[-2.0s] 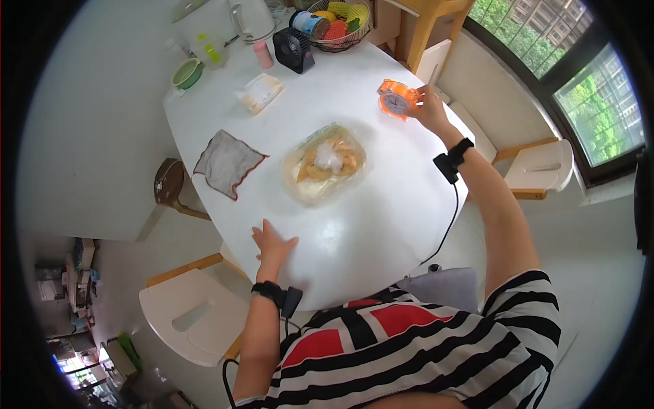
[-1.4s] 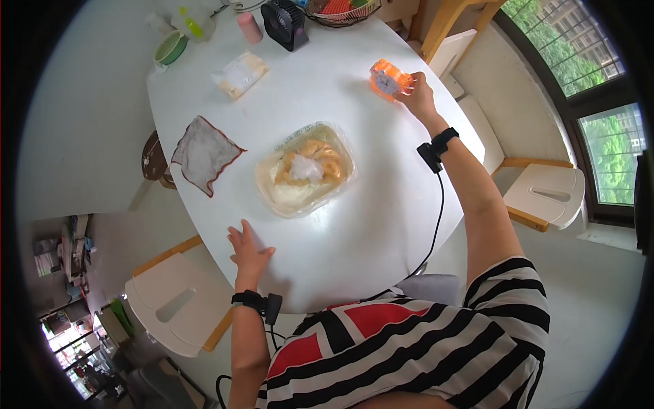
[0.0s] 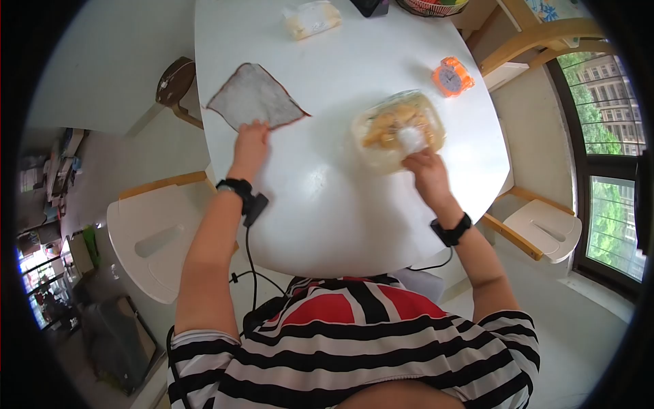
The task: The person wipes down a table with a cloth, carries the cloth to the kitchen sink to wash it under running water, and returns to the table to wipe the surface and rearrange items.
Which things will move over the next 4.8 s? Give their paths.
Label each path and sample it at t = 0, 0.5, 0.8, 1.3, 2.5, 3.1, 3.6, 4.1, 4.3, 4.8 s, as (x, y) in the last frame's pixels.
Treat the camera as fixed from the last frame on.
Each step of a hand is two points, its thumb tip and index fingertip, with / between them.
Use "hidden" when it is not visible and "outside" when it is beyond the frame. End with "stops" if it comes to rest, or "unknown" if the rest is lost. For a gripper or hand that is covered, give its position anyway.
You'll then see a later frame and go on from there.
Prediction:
food container in a plastic bag: (399, 131) (393, 149) stops
gray cloth with brown trim: (255, 99) (299, 168) (299, 149) (359, 201) (317, 227) (323, 241) (199, 364) (110, 275) (148, 258) (141, 192)
left hand: (265, 133)/(266, 129) (262, 263)/(263, 244) (205, 283)/(203, 268) (266, 276)/(264, 253) (103, 313)/(99, 304) (67, 248)/(66, 235) (58, 157)/(62, 144) (101, 50)/(112, 40) (122, 38)/(135, 29) outside
right hand: (417, 171)/(406, 164) (270, 211)/(269, 181) (254, 194)/(256, 172) (357, 235)/(359, 217) (258, 259)/(268, 243) (286, 261)/(293, 253) (201, 389)/(208, 377) (82, 284)/(87, 273) (109, 274)/(124, 269) (96, 189)/(114, 174)

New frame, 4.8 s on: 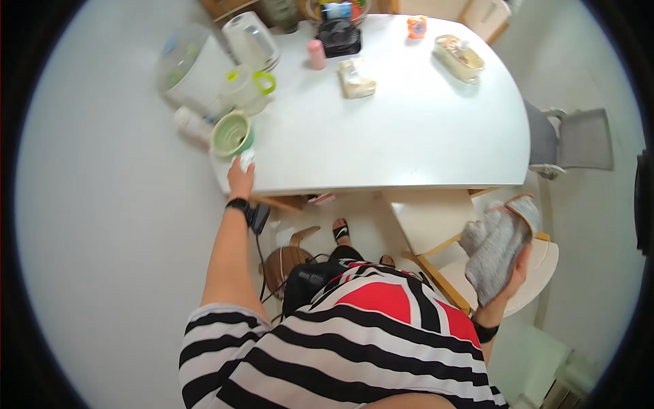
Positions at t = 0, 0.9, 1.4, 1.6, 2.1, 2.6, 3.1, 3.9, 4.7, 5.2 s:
gray cloth with brown trim: (498, 245) (349, 131) (328, 157) (317, 126) (306, 131) (292, 173) (292, 187) (352, 173) (412, 145) (387, 171)
crumpled white tissue: (246, 160) (249, 185) (240, 235) (232, 267) (235, 272) (236, 278) (233, 269) (243, 215) (231, 200) (297, 160)
green colander bowl: (232, 134) (253, 145) (233, 195) (219, 226) (219, 229) (218, 234) (217, 224) (251, 167) (273, 142) (273, 142)
left hand: (252, 164)/(239, 155) (235, 152)/(244, 161) (229, 209)/(229, 208) (220, 245)/(220, 244) (221, 249)/(220, 249) (222, 256)/(222, 256) (222, 249)/(223, 250) (242, 193)/(242, 196) (229, 175)/(236, 184) (309, 155)/(299, 141)
right hand: (529, 249)/(514, 227) (337, 147)/(340, 128) (332, 176)/(321, 165) (315, 138)/(310, 127) (301, 146)/(298, 133) (300, 191)/(287, 185) (301, 201)/(284, 194) (350, 191)/(342, 174) (408, 159)/(410, 142) (382, 189)/(384, 168)

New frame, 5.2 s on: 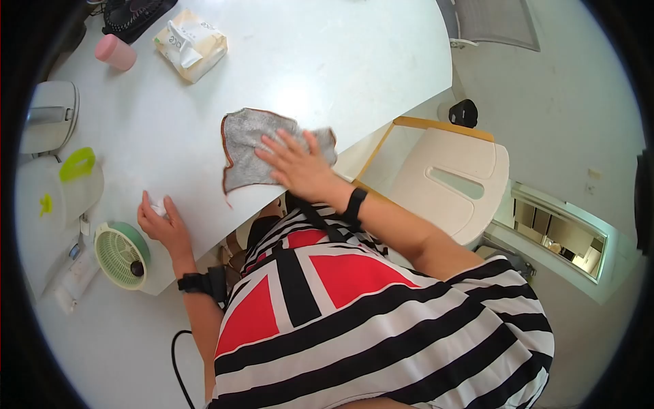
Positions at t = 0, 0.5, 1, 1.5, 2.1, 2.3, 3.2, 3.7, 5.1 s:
gray cloth with brown trim: (268, 149) (276, 133) (297, 112) (292, 142) (290, 126) (298, 113) (245, 50) outside (144, 181)
crumpled white tissue: (159, 212) (207, 288) stops
soft pack of tissues: (191, 46) (191, 46) (191, 46) (191, 46) (191, 46) (191, 46) (164, 98) (169, 183) (131, 265)
left hand: (165, 199)/(144, 192) (194, 171)/(180, 152) (219, 147)/(212, 127) (211, 136)/(202, 116) (200, 101)/(180, 88) (191, 72)/(162, 75) (151, 127)/(141, 118) (169, 211)/(156, 203) (86, 248)/(85, 247)
right hand: (274, 175)/(262, 149) (280, 161)/(273, 139) (299, 122)/(305, 112) (302, 138)/(297, 126) (300, 134)/(305, 128) (304, 121)/(310, 116) (259, 55)/(234, 50) outside (154, 179)/(131, 173)

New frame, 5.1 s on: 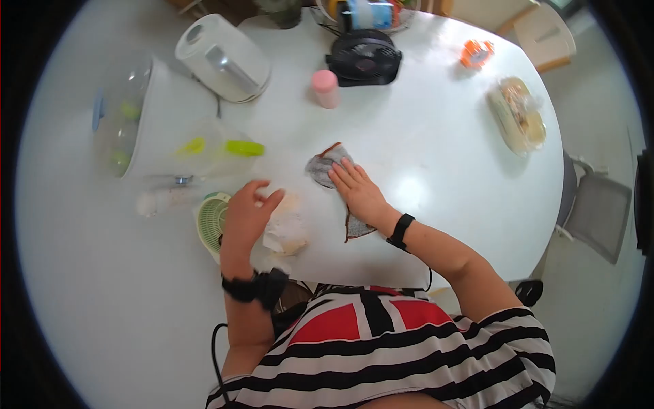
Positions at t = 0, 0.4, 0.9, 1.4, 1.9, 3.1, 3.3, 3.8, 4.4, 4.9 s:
gray cloth with brown trim: (339, 184) (311, 145) (269, 124) (333, 163) (278, 137) (417, 167) (419, 162) (428, 163) (418, 165) (418, 165)
green colander bowl: (215, 223) (215, 223) (215, 223) (215, 223) (215, 223) (215, 223) (215, 223) (215, 223) (227, 243) (391, 154)
clear pitcher with lime green handle: (213, 151) (213, 151) (232, 142) (226, 156) (232, 177) (205, 183) stops
pink bottle: (325, 88) (325, 88) (325, 88) (325, 88) (325, 88) (338, 97) (341, 109) (174, 299) (177, 250) (196, 226)
left hand: (278, 193)/(266, 187) (239, 180)/(207, 184) (241, 161)/(196, 147) (239, 179)/(189, 167) (246, 194)/(192, 180) (348, 112)/(318, 92) (345, 133)/(322, 108) (172, 309)/(152, 297) (170, 253)/(159, 248) (195, 228)/(182, 222)
right hand: (347, 190)/(334, 171) (308, 148)/(291, 134) (254, 131)/(242, 115) (321, 176)/(305, 164) (274, 147)/(255, 136) (402, 182)/(395, 166) (406, 174)/(398, 158) (366, 202)/(354, 188) (239, 247)/(243, 240) (439, 178)/(440, 180)

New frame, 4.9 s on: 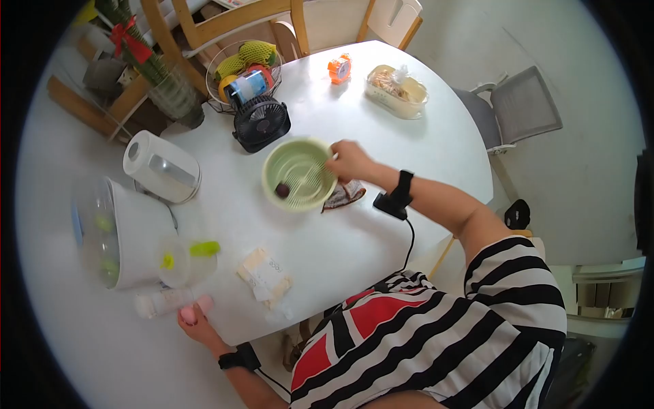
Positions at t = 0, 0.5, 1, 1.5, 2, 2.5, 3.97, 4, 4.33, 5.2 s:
food container in a plastic bag: (396, 91) (396, 91) (396, 91) (397, 83) (379, 54) (373, 46) stops
gray cloth with brown trim: (345, 194) (345, 194) (345, 194) (345, 194) (345, 194) (345, 194) (345, 194) (345, 194) (345, 194) (333, 129)
green colander bowl: (299, 175) (337, 92) (317, 78) (312, 67) (312, 67) (312, 67) (322, 61) stops
pink bottle: (195, 310) (195, 306) (204, 299) stops
small black desk fan: (262, 124) (262, 124) (262, 124) (262, 124) (262, 124) (262, 124) (262, 124) (262, 124) (263, 124) (269, 165)
left hand: (194, 306)/(182, 308) (199, 296)/(180, 302) (216, 307)/(190, 322) (200, 309)/(182, 322) (213, 324)/(189, 336) (217, 336)/(190, 344) (218, 299)/(188, 302) (217, 296)/(188, 300) (251, 188)/(219, 184) (268, 172)/(244, 158)
right hand: (329, 162)/(334, 165) (362, 91)/(363, 98) (336, 73)/(340, 80) (404, 86)/(400, 78) (392, 54)/(389, 53) (367, 50)/(359, 29) (316, 63)/(317, 58) (309, 64)/(311, 57) (297, 116)/(285, 95) (339, 126)/(336, 105)

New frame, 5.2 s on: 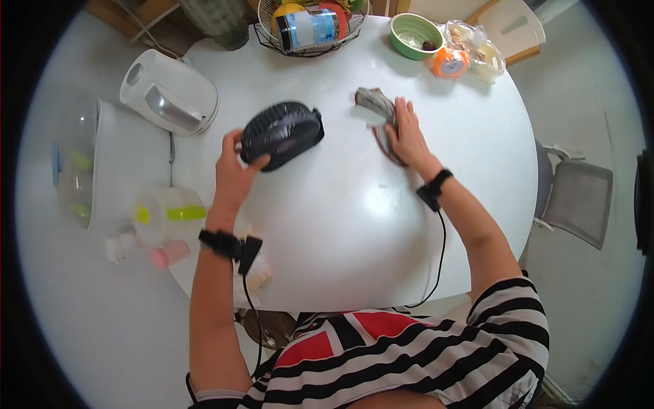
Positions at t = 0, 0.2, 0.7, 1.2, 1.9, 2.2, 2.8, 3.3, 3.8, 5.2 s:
gray cloth with brown trim: (383, 118) (366, 74) (363, 51) (366, 44) (372, 65) (374, 57) (332, 16) (289, 14) outside (367, 81)
small black desk fan: (281, 135) (275, 165) stops
wire basket holding fruit and a jar: (312, 22) (312, 22) (312, 22) (312, 22) (313, 2) (308, 7) (293, 36) (300, 30) (317, 25) (342, 3)
left hand: (265, 160)/(242, 129) (259, 191)/(238, 152) (263, 185)/(241, 147) (234, 173)/(229, 125) (287, 25)/(295, 30) (276, 26)/(284, 28) (281, 85)/(286, 78) (284, 83)/(288, 77) (280, 65)/(287, 66) (252, 62)/(251, 58)
right hand: (388, 126)/(397, 99) (372, 76)/(372, 56) (351, 49)/(362, 36) (360, 41)/(367, 29) (378, 66)/(384, 48) (381, 58)/(388, 41) (342, 24)/(338, 14) (307, 20)/(302, 15) (344, 9)/outside (372, 94)/(371, 71)

